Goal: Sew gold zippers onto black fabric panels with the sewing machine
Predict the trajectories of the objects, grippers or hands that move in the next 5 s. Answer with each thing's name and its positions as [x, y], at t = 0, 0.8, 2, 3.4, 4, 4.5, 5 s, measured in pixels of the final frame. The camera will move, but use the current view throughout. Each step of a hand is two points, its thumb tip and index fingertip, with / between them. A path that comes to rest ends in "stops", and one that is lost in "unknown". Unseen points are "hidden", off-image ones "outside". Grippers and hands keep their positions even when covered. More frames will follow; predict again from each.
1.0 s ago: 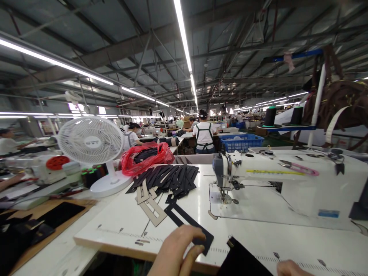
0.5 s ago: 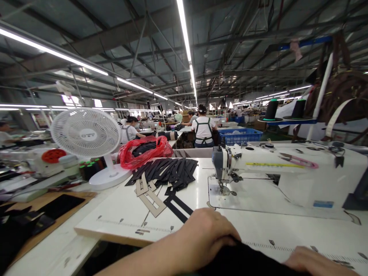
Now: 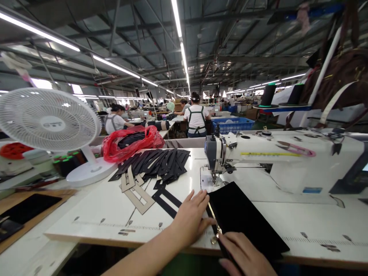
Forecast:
black fabric panel with gold zipper: [244, 220] [238, 215] [243, 217] [242, 208] [244, 207] [243, 200] [241, 194]
black slotted zipper frame strip: [170, 203] [170, 203] [193, 224] [212, 212] [218, 208] [220, 204] [220, 199]
left hand: [215, 215]/[214, 194] [230, 245]/[218, 190] [181, 223]/[192, 211] [209, 195]/[214, 193] [215, 197]/[217, 194] [216, 193]/[218, 189] [217, 190]/[219, 186]

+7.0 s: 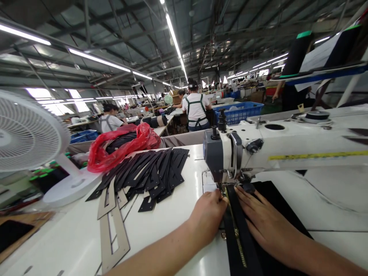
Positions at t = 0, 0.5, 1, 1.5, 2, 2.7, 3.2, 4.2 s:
black fabric panel with gold zipper: [267, 226] [270, 221] [264, 205] [263, 201] [262, 202] [263, 200] [260, 199] [259, 189]
black slotted zipper frame strip: [237, 232] [237, 227] [235, 212] [230, 203] [235, 207] [234, 204] [232, 202] [229, 192]
left hand: [225, 208]/[227, 207] [229, 216]/[232, 215] [223, 205]/[226, 204] [220, 213]/[229, 205] [230, 213]/[231, 211] [227, 212]/[230, 208] [224, 219]/[231, 213] [223, 205]/[225, 204]
right hand: [245, 218]/[230, 197] [249, 230]/[229, 206] [244, 211]/[228, 190] [234, 211]/[229, 210] [237, 200]/[229, 197] [235, 195]/[233, 198] [242, 202]/[236, 199] [246, 205]/[231, 203]

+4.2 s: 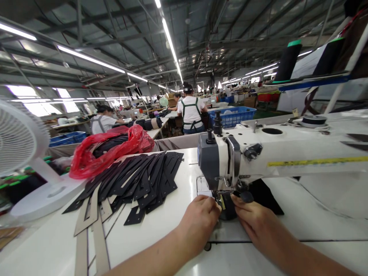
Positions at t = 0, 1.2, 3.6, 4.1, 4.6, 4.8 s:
black fabric panel with gold zipper: [256, 195] [252, 190] [277, 237] [266, 237] [272, 246] [270, 247]
black slotted zipper frame strip: [225, 199] [223, 198] [266, 232] [261, 212] [258, 208] [259, 207]
left hand: [219, 213]/[221, 213] [218, 211]/[219, 212] outside outside [215, 219]/[221, 216] [217, 214]/[220, 211]
right hand: [243, 213]/[227, 211] [238, 201]/[230, 203] unknown

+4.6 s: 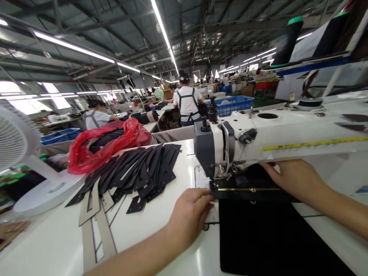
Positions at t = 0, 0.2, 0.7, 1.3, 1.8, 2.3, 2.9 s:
black fabric panel with gold zipper: [265, 222] [263, 223] [263, 222] [264, 219] [258, 215] [259, 212] [260, 211]
black slotted zipper frame strip: [253, 191] [254, 190] [255, 185] [253, 184] [251, 181] [252, 178] [251, 178]
left hand: [213, 202]/[218, 199] [215, 198]/[218, 195] [217, 199]/[219, 197] [215, 197]/[218, 197] [215, 194]/[216, 195] [215, 192]/[215, 195] [215, 190]/[215, 193]
right hand: [261, 162]/[261, 162] [243, 198]/[232, 193] [231, 196]/[221, 190] [230, 194]/[220, 189] [230, 192]/[220, 188] [230, 190]/[221, 190] [229, 188]/[221, 190]

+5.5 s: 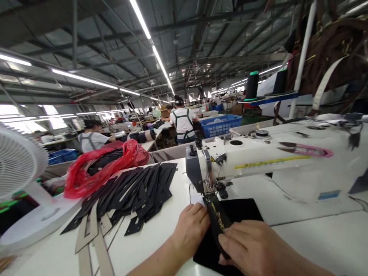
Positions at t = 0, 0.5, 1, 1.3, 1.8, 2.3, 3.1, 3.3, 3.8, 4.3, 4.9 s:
black fabric panel with gold zipper: [233, 228] [239, 244] [250, 239] [239, 237] [247, 248] [252, 245] [247, 249] [248, 248] [250, 248] [253, 244] [251, 240]
black slotted zipper frame strip: [220, 221] [220, 216] [217, 234] [213, 242] [221, 249] [226, 245] [218, 251] [222, 250] [222, 252] [223, 244] [223, 243]
left hand: [209, 217]/[207, 221] [206, 208]/[206, 213] [205, 216]/[203, 219] [208, 219]/[205, 222] [207, 218]/[206, 224] [205, 224]/[206, 226] [207, 214]/[211, 210] [210, 216]/[213, 212] [209, 218]/[212, 213] [208, 214]/[210, 212] [212, 230]/[217, 221]
right hand: [218, 250]/[230, 253] outside/[193, 270] [237, 203]/[234, 201] [237, 185]/[232, 193] [239, 190]/[241, 195] [240, 195]/[243, 197] [220, 212]/[214, 206] [220, 211]/[214, 206] [220, 211]/[214, 206] [220, 207]/[212, 204] [220, 228]/[222, 228]

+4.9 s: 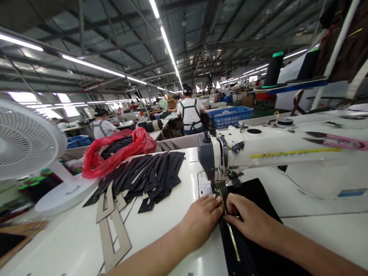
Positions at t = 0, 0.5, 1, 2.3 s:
black fabric panel with gold zipper: [262, 228] [253, 226] [260, 216] [260, 233]
black slotted zipper frame strip: [232, 228] [229, 229] [227, 200] [228, 229]
left hand: [221, 216]/[226, 208] [219, 227]/[225, 221] [221, 222]/[225, 212] [219, 231]/[225, 225]
right hand: [229, 216]/[231, 215] [231, 237]/[227, 230] [237, 209]/[240, 218] outside/[231, 257]

